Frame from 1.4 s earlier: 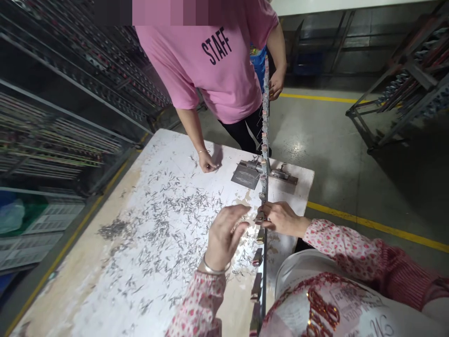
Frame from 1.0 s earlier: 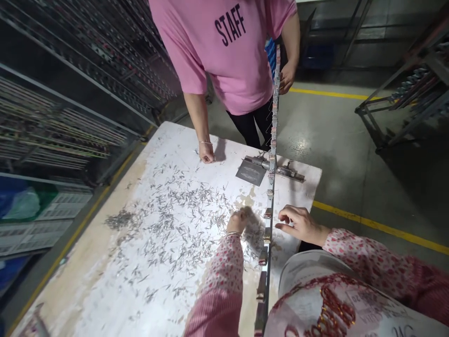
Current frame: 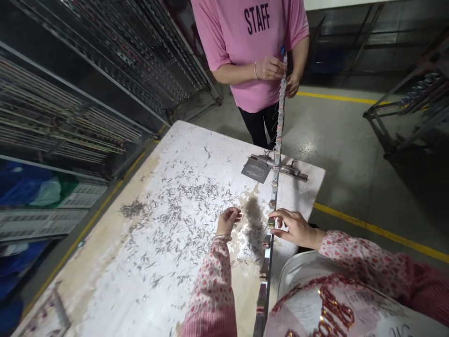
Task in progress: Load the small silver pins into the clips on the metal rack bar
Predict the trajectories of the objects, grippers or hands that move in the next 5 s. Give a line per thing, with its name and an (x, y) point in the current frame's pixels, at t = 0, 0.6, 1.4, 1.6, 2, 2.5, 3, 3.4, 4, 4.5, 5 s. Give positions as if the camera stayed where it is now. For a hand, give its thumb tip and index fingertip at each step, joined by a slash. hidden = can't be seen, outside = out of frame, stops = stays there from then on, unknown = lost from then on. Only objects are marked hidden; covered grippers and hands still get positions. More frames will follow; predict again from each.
long metal rack bar with clips: (276, 176) (279, 178) (278, 176) (277, 176) (277, 177) (277, 180) (278, 180) (276, 185) (277, 199) stops
small silver pin: (240, 215) (265, 228) hidden hidden hidden hidden hidden hidden hidden hidden hidden
small silver pin: hidden hidden hidden hidden (242, 217) (259, 245) (265, 249) hidden hidden hidden hidden
small silver pin: hidden hidden hidden hidden hidden hidden hidden hidden (250, 221) (249, 268) (270, 284)
left hand: (239, 209)/(238, 212) (259, 229)/(262, 228) (249, 212)/(248, 213) (251, 216)/(249, 213) (240, 214)/(242, 214) (249, 250)/(252, 247) (260, 253)/(264, 253) (242, 223)/(242, 221) (251, 221)/(250, 223) (242, 276)/(243, 269) (262, 288)/(269, 290)
right hand: (271, 233)/(269, 219) (266, 229)/(271, 225) (277, 232)/(280, 223) (281, 236)/(285, 231) (272, 257)/(270, 236) (265, 252)/(270, 241) (264, 253)/(270, 241) (273, 251)/(276, 239) (267, 278)/(268, 260) (266, 277)/(270, 264) (267, 275)/(273, 264)

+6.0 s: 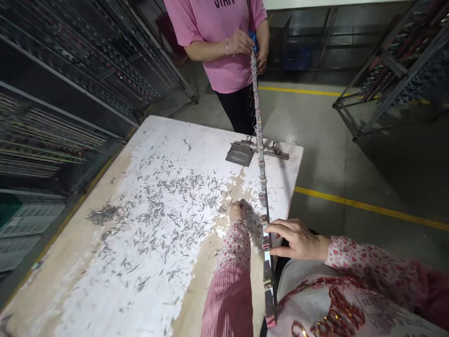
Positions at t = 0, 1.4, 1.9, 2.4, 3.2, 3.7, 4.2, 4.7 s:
long metal rack bar with clips: (262, 167) (264, 172) (263, 174) (264, 179) (267, 180) (267, 185) (267, 193) (268, 200)
small silver pin: hidden hidden (236, 213) (243, 259) (270, 285) hidden hidden hidden
small silver pin: hidden hidden hidden hidden hidden hidden (231, 241) (236, 270)
left hand: (244, 207)/(244, 206) (226, 229)/(230, 223) (238, 216)/(239, 216) (237, 261)/(232, 256) (263, 293)/(264, 293) (227, 257)/(226, 255) (233, 241)/(232, 241) (230, 273)/(229, 266)
right hand: (272, 254)/(266, 234) (264, 257)/(265, 242) (280, 278)/(274, 259) (266, 286)/(265, 262) (269, 287)/(274, 265) (290, 288)/(287, 268) (279, 311)/(278, 292) (274, 311)/(274, 295)

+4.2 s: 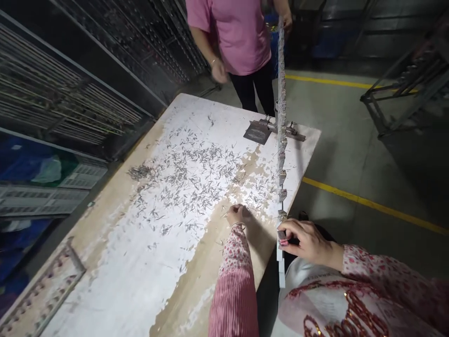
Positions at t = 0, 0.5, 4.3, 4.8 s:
long metal rack bar with clips: (281, 152) (282, 159) (272, 103) (272, 103)
small silver pin: (240, 207) (245, 217) hidden hidden
left hand: (242, 208)/(241, 208) (240, 217)/(239, 214) (280, 171)/(278, 172) (287, 167)/(285, 173)
right hand: (280, 246)/(281, 234) (276, 246)/(277, 236) (314, 157)/(311, 162) (309, 164)/(308, 168)

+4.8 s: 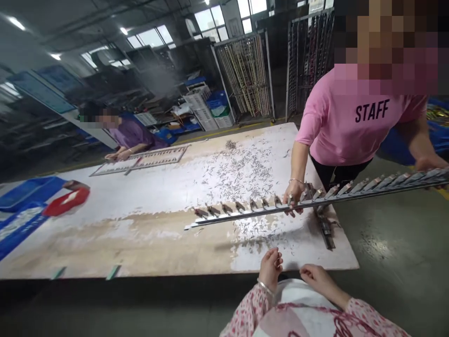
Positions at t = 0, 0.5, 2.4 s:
left hand: (278, 250)/(275, 250) (238, 238)/(237, 236) (228, 219)/(227, 219)
right hand: (303, 276)/(300, 278) (273, 275)/(272, 277) (270, 264)/(270, 269)

